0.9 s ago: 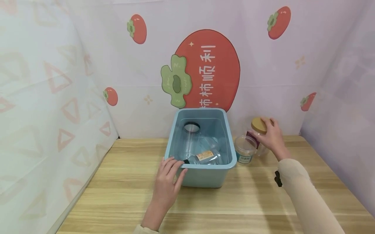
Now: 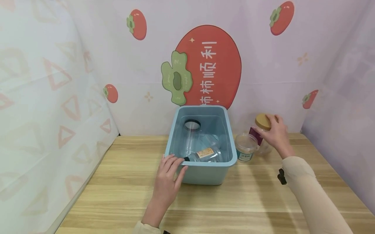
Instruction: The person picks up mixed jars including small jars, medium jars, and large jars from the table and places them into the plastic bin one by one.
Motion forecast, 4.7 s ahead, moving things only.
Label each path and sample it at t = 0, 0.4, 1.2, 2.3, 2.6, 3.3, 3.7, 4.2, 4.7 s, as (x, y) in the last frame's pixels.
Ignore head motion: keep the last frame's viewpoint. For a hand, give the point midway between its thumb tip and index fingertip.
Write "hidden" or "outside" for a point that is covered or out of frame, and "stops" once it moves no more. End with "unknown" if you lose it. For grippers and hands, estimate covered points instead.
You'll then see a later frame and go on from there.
large clear jar with tan lid and purple label: (261, 134) (262, 132) (264, 130) (265, 125) (265, 124) (265, 122) (265, 120) stops
right hand: (262, 120) (264, 119) (266, 116) (266, 111) (267, 109) (267, 107) (267, 105) (268, 104) (268, 102)

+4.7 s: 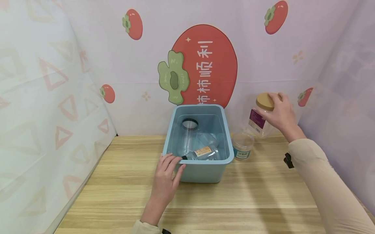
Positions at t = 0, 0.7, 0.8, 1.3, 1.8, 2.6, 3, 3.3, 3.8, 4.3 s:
large clear jar with tan lid and purple label: (261, 116) (261, 112) (261, 112) (260, 110) (258, 108) (255, 106) (254, 105) (254, 104) (250, 103) (247, 102)
right hand: (264, 100) (263, 97) (263, 96) (262, 93) (260, 92) (256, 89) (255, 87) (254, 87) (251, 86) (247, 84)

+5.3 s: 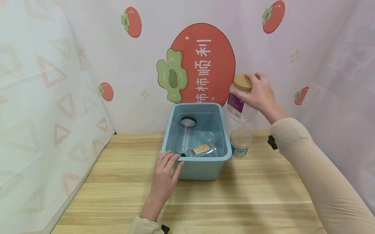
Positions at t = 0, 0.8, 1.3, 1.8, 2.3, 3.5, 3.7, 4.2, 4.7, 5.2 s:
large clear jar with tan lid and purple label: (241, 99) (238, 99) (235, 100) (233, 99) (231, 99) (224, 99) (223, 98) (221, 99) (218, 99) (214, 101)
right hand: (239, 81) (236, 82) (233, 82) (230, 82) (228, 82) (220, 82) (219, 83) (216, 83) (213, 84) (210, 85)

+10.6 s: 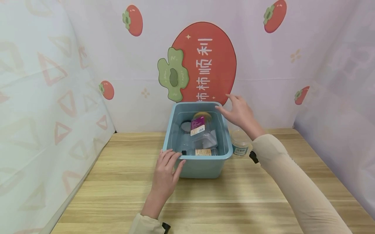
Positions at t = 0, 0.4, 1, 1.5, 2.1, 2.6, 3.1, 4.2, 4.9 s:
right hand: (222, 100) (225, 103) (230, 108) (233, 113) (234, 118) (235, 123) (236, 128) (238, 133) (238, 134)

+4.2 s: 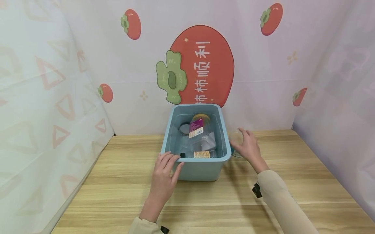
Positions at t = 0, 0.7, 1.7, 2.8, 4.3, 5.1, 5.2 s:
small clear jar with teal label: (238, 144) (238, 144) (239, 143) (240, 141) (243, 134) (243, 130) (243, 129)
right hand: (236, 135) (237, 136) (238, 135) (239, 133) (242, 125) (241, 121) (241, 120)

